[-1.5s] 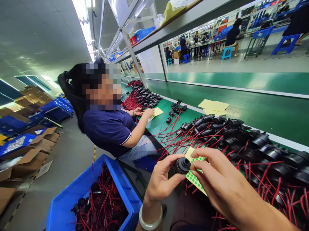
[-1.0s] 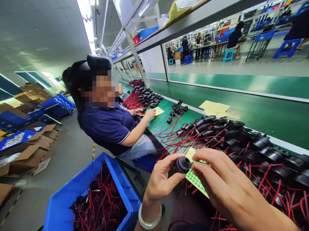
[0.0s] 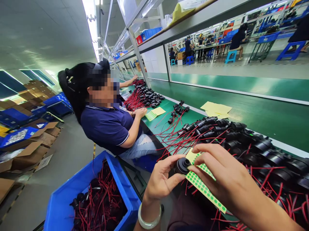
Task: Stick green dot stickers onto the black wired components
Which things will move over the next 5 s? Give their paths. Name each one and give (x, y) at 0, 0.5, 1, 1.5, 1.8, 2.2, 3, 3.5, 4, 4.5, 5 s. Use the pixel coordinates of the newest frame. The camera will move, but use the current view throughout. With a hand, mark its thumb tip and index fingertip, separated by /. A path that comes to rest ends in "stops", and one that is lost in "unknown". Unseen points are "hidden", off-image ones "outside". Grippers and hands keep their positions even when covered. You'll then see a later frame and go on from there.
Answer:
yellow sheet of green dot stickers: (205, 181) (205, 181) (205, 181) (207, 166) (208, 167) (206, 168) (213, 175) (205, 174) (217, 182) (226, 175) (225, 172)
black component with red wires: (182, 166) (181, 167) (179, 159) (189, 114) (195, 118) hidden hidden hidden hidden hidden hidden
left hand: (187, 178)/(186, 158) (184, 178)/(186, 159) (177, 168)/(180, 153) (191, 116)/(189, 114) (196, 119)/(195, 118) (191, 149)/(188, 146) (203, 161)/(196, 162) (212, 171)/(211, 169) (214, 165)/(210, 170) (212, 165)/(208, 161) (174, 120)/(173, 118)
right hand: (196, 165)/(196, 168) (194, 173)/(185, 170) (197, 167)/(190, 161) (227, 172)/(222, 171) (223, 171)/(220, 170) (209, 162)/(206, 161) (207, 160)/(205, 159) unknown

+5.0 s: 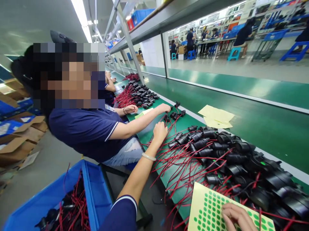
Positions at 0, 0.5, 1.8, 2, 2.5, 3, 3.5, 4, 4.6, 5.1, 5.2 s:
yellow sheet of green dot stickers: (228, 228) (227, 224) outside stops
black component with red wires: (163, 124) (162, 129) outside outside outside outside outside outside outside outside outside
left hand: (166, 127)/(165, 125) (165, 134)/(164, 130) outside outside outside outside outside outside outside outside outside

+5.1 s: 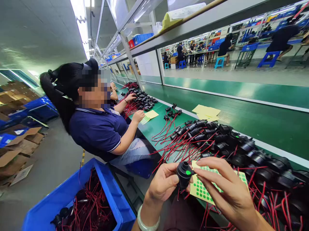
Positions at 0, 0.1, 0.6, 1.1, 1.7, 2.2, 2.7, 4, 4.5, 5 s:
yellow sheet of green dot stickers: (214, 185) (214, 185) (217, 179) (216, 179) (217, 182) (220, 185) (222, 184) (209, 184) stops
black component with red wires: (184, 173) (185, 172) (166, 136) (180, 141) hidden hidden hidden hidden hidden hidden
black component with red wires: hidden hidden hidden hidden hidden hidden hidden (180, 117) (191, 152) (191, 156)
left hand: (179, 179)/(193, 174) (180, 178)/(193, 172) (169, 139)/(168, 134) (182, 146)/(181, 140) (206, 177)/(205, 163) (205, 181)/(201, 164) (204, 179)/(201, 164) (187, 119)/(186, 115) (200, 164)/(200, 152) (197, 165)/(198, 157)
right hand: (206, 178)/(195, 173) (208, 178)/(197, 172) (213, 181)/(204, 169) (228, 183)/(222, 175) (224, 177)/(220, 175) (205, 167)/(204, 167) (206, 166)/(204, 168) unknown

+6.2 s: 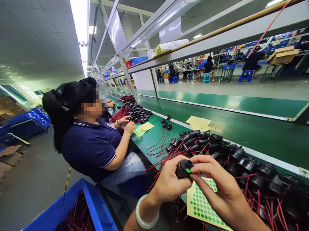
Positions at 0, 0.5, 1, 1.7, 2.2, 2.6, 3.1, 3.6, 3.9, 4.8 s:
yellow sheet of green dot stickers: (207, 203) (207, 203) (214, 201) (212, 202) (217, 205) (216, 203) (210, 197) (207, 201) stops
black component with red wires: (184, 169) (177, 162) (175, 133) hidden hidden hidden hidden hidden hidden hidden
black component with red wires: (169, 127) (169, 127) (169, 127) (169, 127) (169, 127) (169, 127) (169, 127) (168, 123) (173, 139) (185, 159)
left hand: (190, 181)/(190, 172) (183, 168)/(180, 160) (179, 133)/(176, 134) (195, 174)/(196, 173) (196, 191)/(196, 187) (197, 192)/(195, 188) (170, 132)/(170, 131) (170, 125)/(169, 122) (177, 140)/(175, 134) (182, 161)/(183, 146)
right hand: (195, 175)/(191, 174) (197, 179)/(184, 172) (224, 186)/(218, 181) (204, 180)/(203, 184) (203, 181)/(201, 185) (203, 180)/(202, 184) (205, 182)/(205, 186) (213, 170)/(212, 174) (207, 155)/(206, 158) (191, 163)/(187, 162)

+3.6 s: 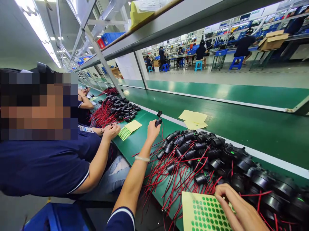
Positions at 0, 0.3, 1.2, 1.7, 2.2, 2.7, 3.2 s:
yellow sheet of green dot stickers: (208, 213) (208, 213) (208, 213) (208, 213) (208, 213) (208, 213) (211, 229)
black component with red wires: (158, 123) (163, 155) (182, 212) (180, 214) (169, 209) (150, 172) (173, 136)
left hand: (160, 124)/(159, 121) (168, 157)/(166, 148) (178, 209)/(178, 197) (177, 210)/(175, 200) (162, 204)/(157, 189) (151, 175)/(147, 156) (174, 139)/(172, 136)
right hand: (220, 197)/(219, 203) (219, 197)/(217, 200) outside outside outside (202, 220)/(204, 218) (224, 227)/(222, 225)

